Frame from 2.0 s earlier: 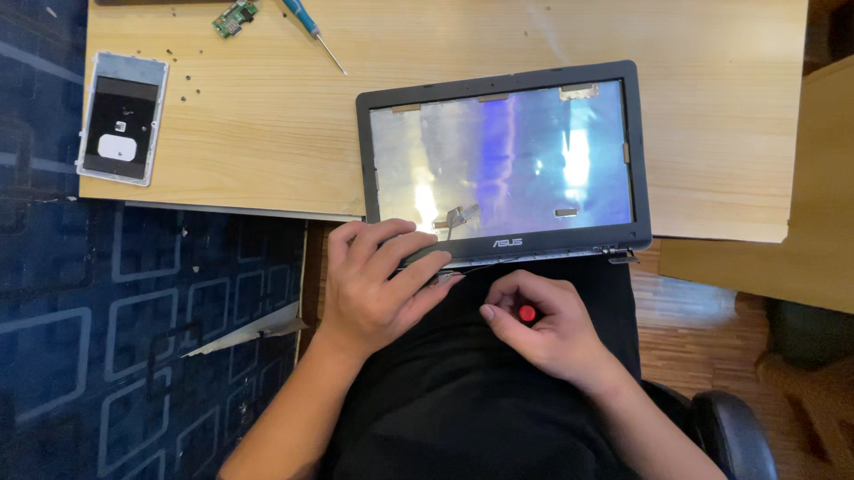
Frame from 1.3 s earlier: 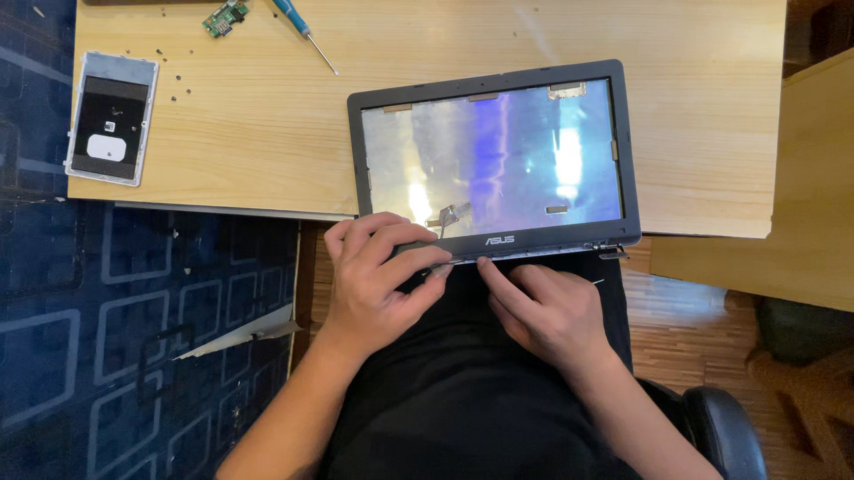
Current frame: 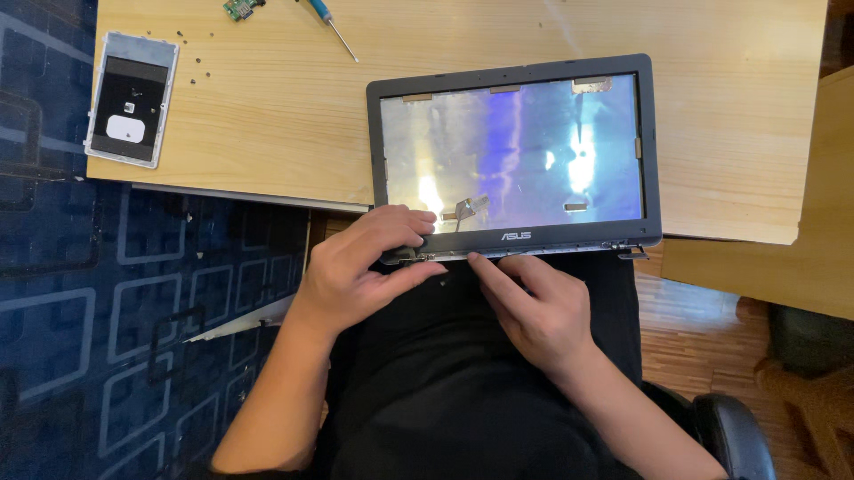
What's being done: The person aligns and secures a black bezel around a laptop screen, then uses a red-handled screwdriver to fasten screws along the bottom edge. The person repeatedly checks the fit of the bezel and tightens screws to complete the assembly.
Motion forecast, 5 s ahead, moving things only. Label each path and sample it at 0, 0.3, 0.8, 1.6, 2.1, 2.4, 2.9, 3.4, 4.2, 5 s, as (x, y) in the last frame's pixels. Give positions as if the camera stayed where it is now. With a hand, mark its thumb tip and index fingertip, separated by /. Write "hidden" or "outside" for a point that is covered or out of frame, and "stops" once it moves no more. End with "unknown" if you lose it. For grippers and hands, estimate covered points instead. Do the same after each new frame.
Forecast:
small red-capped screwdriver: hidden hidden hidden hidden hidden hidden (531, 231) (614, 271) hidden hidden
left hand: (443, 262)/(427, 245) (443, 276)/(424, 241) (443, 278)/(425, 242) (444, 278)/(426, 239) (443, 278)/(424, 239) (444, 279)/(428, 238) (445, 274)/(429, 238) (444, 274)/(428, 238) (445, 264)/(432, 237) (450, 247)/(437, 224)
right hand: (488, 278)/(472, 260) (502, 272)/(483, 262) (499, 271)/(488, 261) (491, 274)/(485, 269) (492, 274)/(488, 268) (484, 271)/(480, 267) (489, 267)/(484, 261) (508, 273)/(488, 261) (516, 248)/(504, 251) (516, 257)/(493, 247)

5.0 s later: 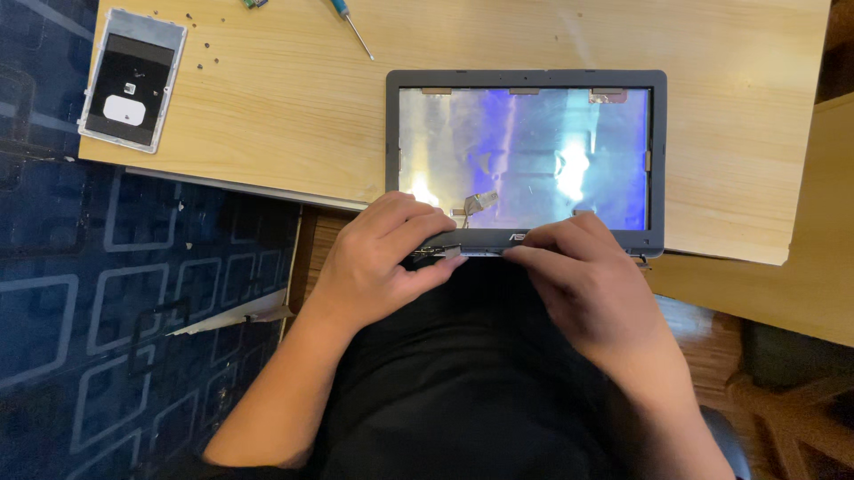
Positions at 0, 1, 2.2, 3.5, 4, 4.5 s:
left hand: (462, 251)/(452, 227) (501, 255)/(494, 229) (501, 259)/(492, 223) (506, 249)/(485, 239) (505, 260)/(487, 241) (505, 260)/(488, 235)
right hand: (526, 264)/(504, 253) (543, 253)/(523, 229) (669, 231)/(651, 229) (540, 260)/(534, 243) (540, 252)/(552, 254) (540, 252)/(549, 245)

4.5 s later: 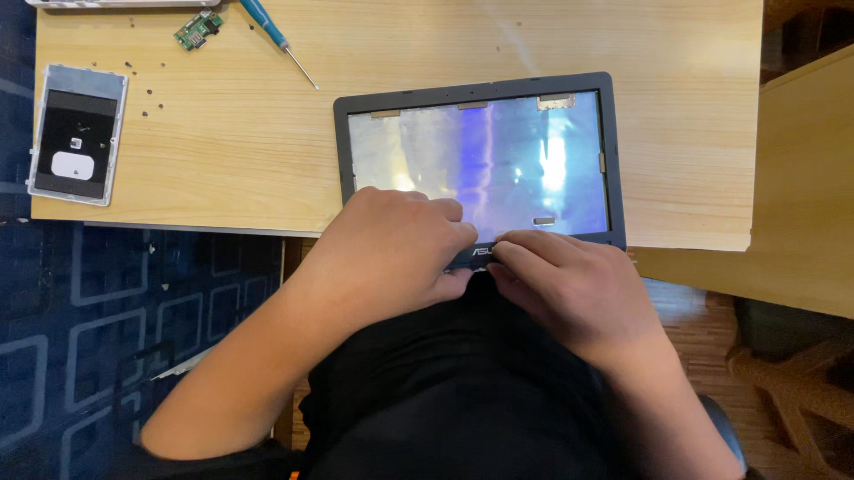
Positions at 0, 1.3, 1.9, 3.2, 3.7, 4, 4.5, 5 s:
ASUS laptop lid with black bezel: (478, 173) (481, 173) (480, 169) (498, 165) (495, 169) (497, 173) (498, 174) (500, 195)
small red-capped screwdriver: hidden hidden hidden (555, 337) (546, 313) (542, 301) (535, 283) (606, 293)
left hand: (466, 276)/(448, 252) (462, 267)/(446, 260) (451, 256)/(457, 263) (407, 298)/(398, 325) (454, 232)/(466, 270) (458, 240)/(469, 276) (373, 234)/(390, 275) (374, 255)/(376, 307)
right hand: (499, 265)/(507, 257) (502, 266)/(510, 258) (500, 265)/(506, 261) (520, 300)/(522, 324) (513, 239)/(478, 264) (512, 240)/(482, 265) (578, 240)/(512, 260) (656, 253)/(618, 264)

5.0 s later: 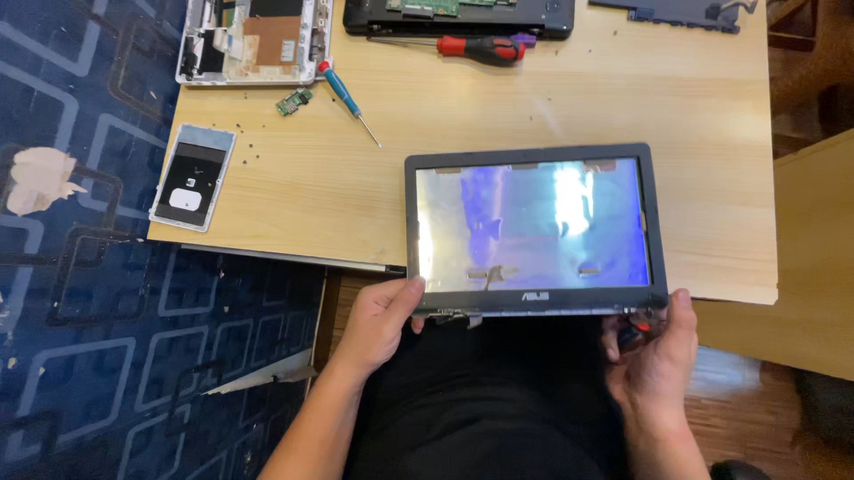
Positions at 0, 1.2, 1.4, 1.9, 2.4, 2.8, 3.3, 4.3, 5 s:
ASUS laptop lid with black bezel: (534, 231) (541, 334) (521, 332) (542, 367) (489, 358) (474, 358) (462, 366) (533, 393) (534, 421)
left hand: (420, 280)/(418, 328) (487, 324)/(480, 286) (502, 319)/(501, 285) (549, 352)/(554, 325) (516, 394)/(502, 301) (500, 364)/(485, 351) (496, 367)/(489, 367) outside/(538, 395) (550, 389)/(509, 391)
right hand: (682, 292)/(646, 303) (665, 352)/(640, 335) (623, 352)/(610, 358) (559, 377)/(544, 361) (526, 385)/(517, 366) (502, 393)/(496, 362) (503, 398)/(488, 375) (593, 426)/(586, 368) (532, 398)/(524, 376)

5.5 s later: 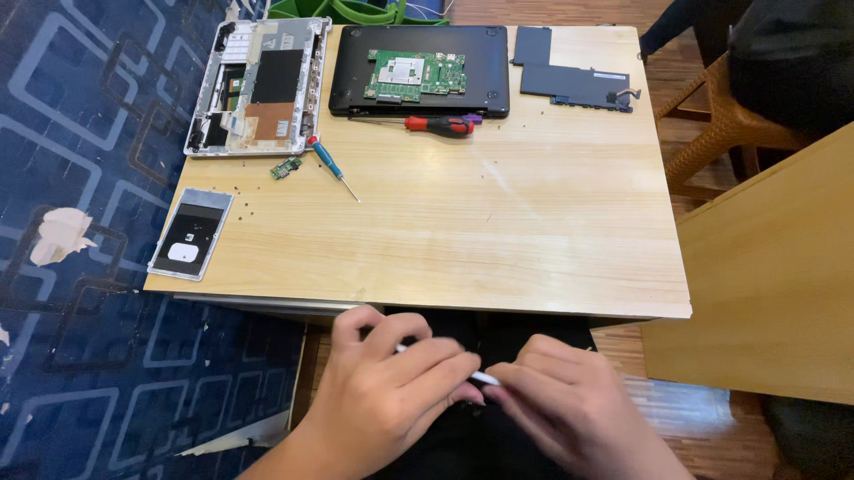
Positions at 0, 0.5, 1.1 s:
ASUS laptop lid with black bezel: (474, 379) (528, 261) (520, 245)
left hand: (485, 380)/(472, 362) (380, 318)/(353, 279) (499, 279)/(492, 224)
right hand: (491, 388)/(487, 380) (636, 294)/(634, 282) (636, 276)/(635, 266)

